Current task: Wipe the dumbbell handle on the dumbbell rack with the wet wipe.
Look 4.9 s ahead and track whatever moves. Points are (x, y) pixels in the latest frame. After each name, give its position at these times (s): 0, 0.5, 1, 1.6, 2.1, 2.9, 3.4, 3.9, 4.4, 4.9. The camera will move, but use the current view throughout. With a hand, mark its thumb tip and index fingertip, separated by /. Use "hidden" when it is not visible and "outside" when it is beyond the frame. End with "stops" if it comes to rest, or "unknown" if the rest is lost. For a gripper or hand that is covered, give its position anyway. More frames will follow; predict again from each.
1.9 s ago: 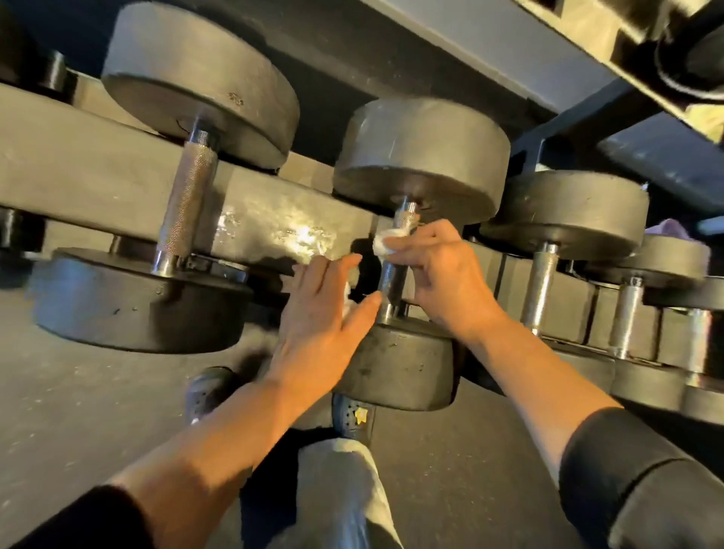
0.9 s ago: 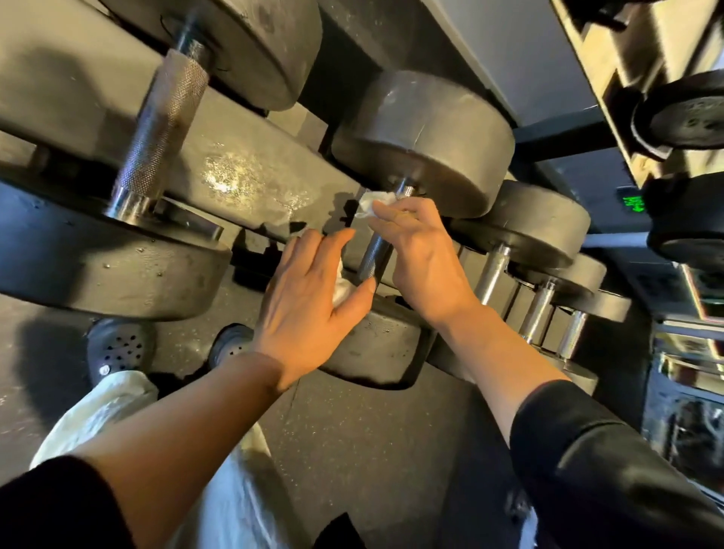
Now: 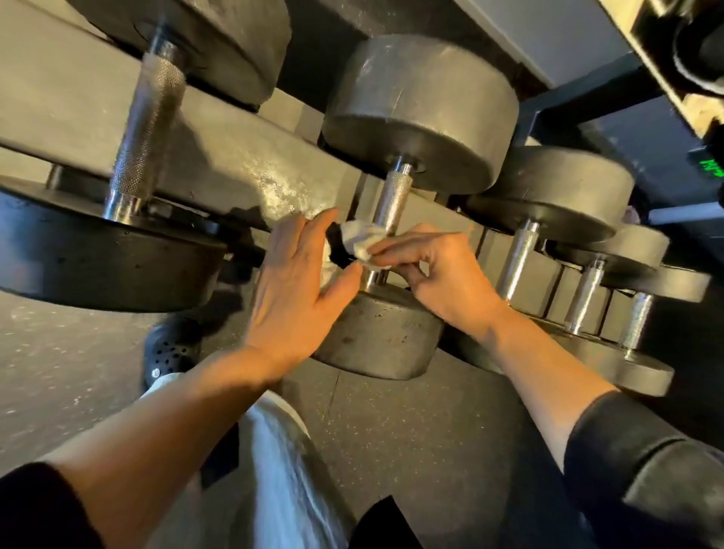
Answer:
white wet wipe: (362, 240) (397, 193) (411, 234) (402, 259) (409, 217) (205, 109) (171, 190) (183, 94) (152, 159) (138, 167)
crumpled white wet wipe: (328, 267) (372, 251) (369, 255) (369, 256) (373, 249) (76, 157) (74, 167) (75, 166) (77, 170) outside
left hand: (360, 261)/(336, 206) (411, 240)/(382, 191) (405, 248)/(380, 202) (403, 250)/(386, 203) (413, 244)/(385, 189) (127, 147)/(95, 81) (120, 149)/(100, 105) (114, 148)/(97, 110) (118, 133)/(92, 101) (12, 143)/outside
right hand: (398, 264)/(374, 254) (405, 204)/(407, 179) (420, 239)/(415, 222) (400, 261)/(405, 242) (410, 231)/(416, 215) (202, 108)/(197, 76) (174, 189)/(152, 167) (173, 87)/(173, 75) (137, 165)/(135, 161) (151, 186)/(129, 169)

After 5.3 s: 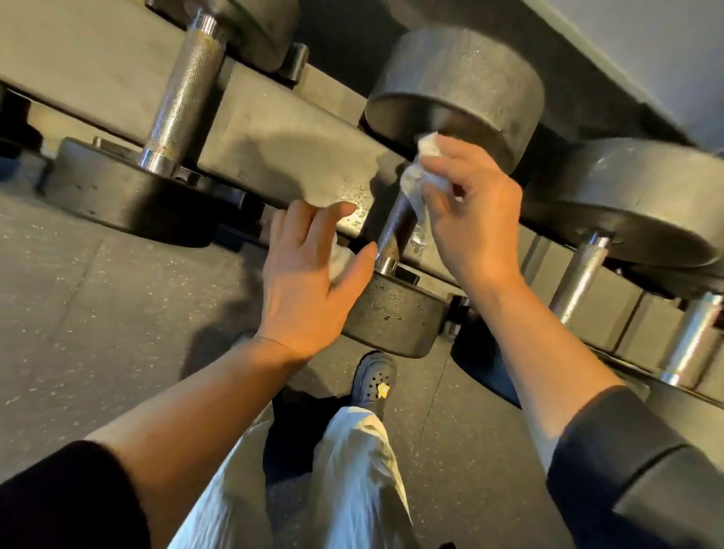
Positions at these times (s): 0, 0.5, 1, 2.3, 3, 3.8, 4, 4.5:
white wet wipe: (420, 181) (388, 240) (387, 175) (452, 226) (426, 238) (275, 103) (234, 105) (222, 80)
crumpled white wet wipe: (338, 260) (339, 259) (338, 263) (374, 240) (375, 246) (172, 152) (113, 138) (126, 138)
left hand: (368, 239)/(344, 209) (368, 241)/(344, 204) (367, 244)/(342, 203) (405, 222)/(382, 187) (414, 234)/(394, 201) (216, 120)/(184, 79) (152, 109)/(124, 68) (156, 107)/(154, 85)
right hand: (423, 183)/(421, 160) (398, 259)/(374, 248) (411, 215)/(385, 188) (460, 237)/(448, 210) (415, 244)/(426, 229) (273, 111)/(297, 58) (234, 90)/(227, 75) (219, 86)/(219, 61)

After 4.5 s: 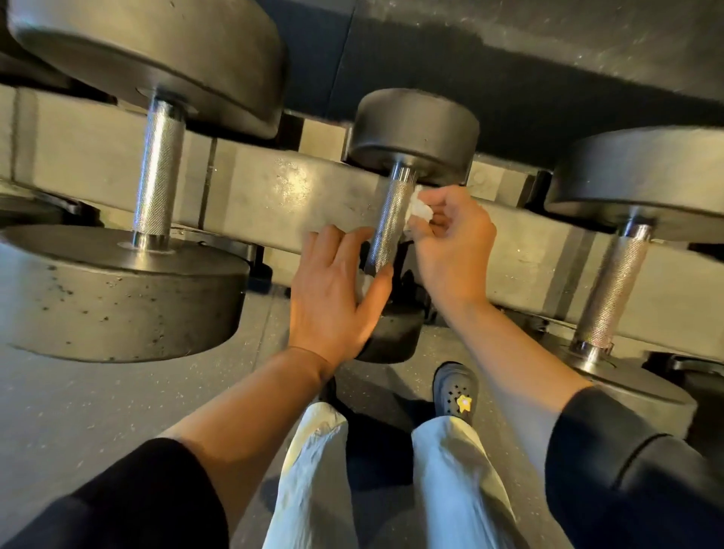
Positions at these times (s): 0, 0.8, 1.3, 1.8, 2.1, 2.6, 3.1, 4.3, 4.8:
white wet wipe: (419, 211) (411, 200) (398, 247) (360, 232) (366, 278) (371, 200) (361, 243) (424, 207) (414, 222)
crumpled white wet wipe: (363, 282) (356, 281) (359, 282) (330, 286) (331, 292) (336, 289) (335, 294) (363, 282) (360, 283)
left hand: (388, 258)/(372, 232) (380, 259)/(364, 232) (379, 264)/(361, 230) (352, 267)/(325, 232) (347, 275)/(327, 239) (347, 275)/(333, 242) (342, 277)/(332, 243) (385, 261)/(363, 226) (387, 258)/(366, 226)
right hand: (414, 215)/(416, 197) (407, 214)/(406, 199) (408, 260)/(398, 240) (381, 248)/(370, 236) (396, 287)/(362, 277) (407, 230)/(379, 200) (396, 270)/(362, 253) (421, 217)/(425, 182) (414, 229)/(414, 206)

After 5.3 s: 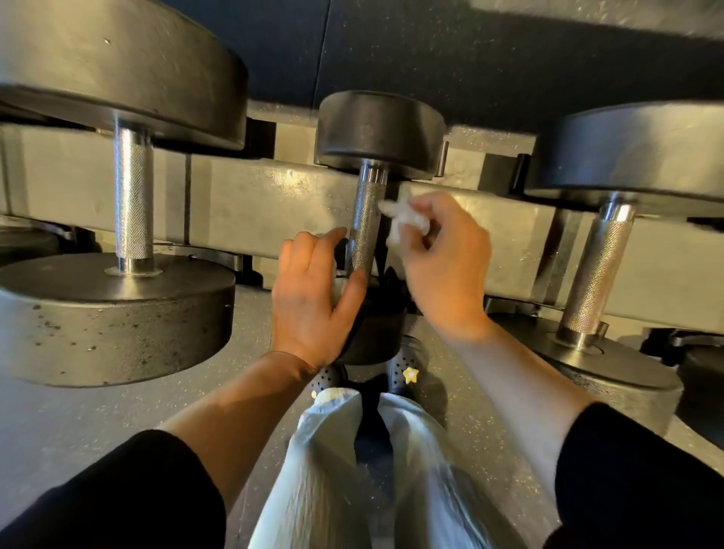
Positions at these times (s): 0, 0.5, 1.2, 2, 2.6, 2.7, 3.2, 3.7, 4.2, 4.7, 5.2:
white wet wipe: (404, 220) (377, 213) (172, 170) (147, 204) (134, 175) (131, 214) (117, 145) (90, 164) (133, 256) (106, 172) (92, 158)
crumpled white wet wipe: (338, 286) hidden hidden (48, 269) (49, 265) (48, 265) (39, 270) (35, 266) outside (33, 238) (30, 243)
left hand: (359, 263)/(341, 229) (361, 260)/(349, 227) (161, 225)/(123, 160) (57, 247)/(45, 190) (59, 247)/(52, 190) (56, 244)/(48, 188) (50, 245)/(39, 194) (38, 240)/(32, 190) outside outside/(56, 188) outside/(56, 196)
right hand: (402, 221)/(403, 207) (383, 229)/(375, 201) (176, 171)/(176, 150) (151, 201)/(132, 184) (136, 176)/(122, 162) (134, 219)/(116, 206) (130, 164)/(118, 136) (96, 179)/(80, 150) (152, 252)/(113, 244) (129, 196)/(106, 178) (105, 173)/(95, 162)

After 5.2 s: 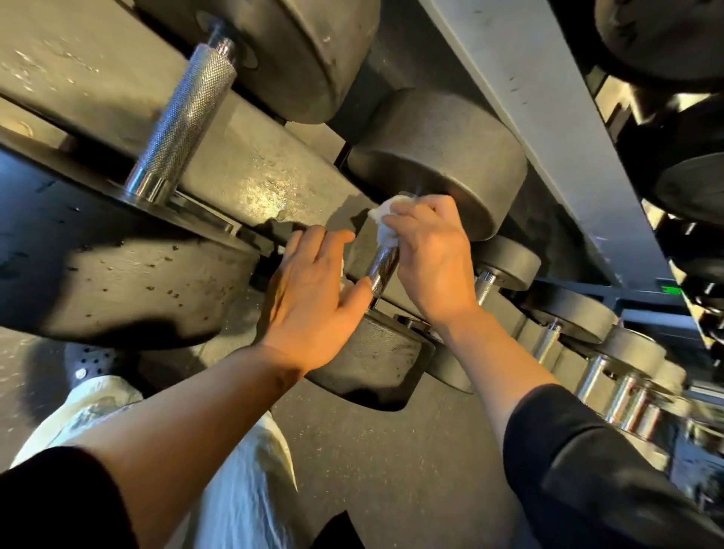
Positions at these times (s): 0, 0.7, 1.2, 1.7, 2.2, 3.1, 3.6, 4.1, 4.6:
white wet wipe: (387, 216) (366, 276) (434, 234) (410, 293) (376, 179) (212, 169) (249, 73) (177, 177) (225, 52)
crumpled white wet wipe: (344, 277) (346, 285) (381, 281) (386, 291) (320, 263) (114, 176) (127, 175) (135, 186) (121, 179)
left hand: (369, 275)/(349, 234) (370, 280)/(349, 240) (409, 273)/(386, 238) (421, 284)/(400, 243) (345, 185)/(324, 133) (181, 153)/(145, 94) (187, 149)/(152, 99) (198, 151)/(159, 106) (175, 145)/(141, 94)
right hand: (403, 237)/(387, 220) (383, 291)/(371, 283) (434, 236)/(431, 228) (409, 295)/(417, 281) (380, 191)/(393, 155) (201, 165)/(203, 137) (248, 86)/(244, 60) (192, 198)/(178, 166) (245, 116)/(224, 71)

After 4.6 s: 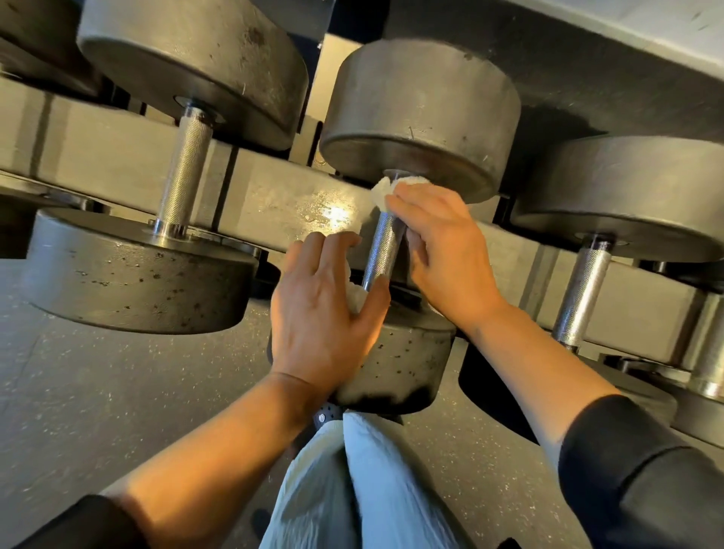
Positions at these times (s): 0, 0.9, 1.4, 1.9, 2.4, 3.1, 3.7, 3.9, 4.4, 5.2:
white wet wipe: (393, 189) (364, 282) (362, 191) (355, 250) (365, 201) (377, 224) (416, 214) (407, 231) (303, 169) (181, 182)
crumpled white wet wipe: (355, 298) (348, 292) (301, 261) (304, 267) (306, 269) (304, 262) (339, 264) (336, 260) (213, 221) (116, 221)
left hand: (381, 269)/(355, 241) (378, 267)/(355, 239) (316, 255)/(320, 232) (312, 257)/(322, 236) (312, 257)/(322, 236) (321, 255)/(314, 226) (364, 248)/(356, 221) (360, 249)/(355, 226) (240, 194)/(228, 160) (138, 197)/(124, 164)
right hand: (413, 226)/(392, 199) (396, 296)/(365, 289) (379, 239)/(358, 212) (374, 277)/(351, 271) (380, 243)/(360, 221) (389, 245)/(379, 226) (404, 223)/(410, 198) (399, 245)/(406, 224) (314, 187)/(306, 161) (176, 174)/(176, 178)

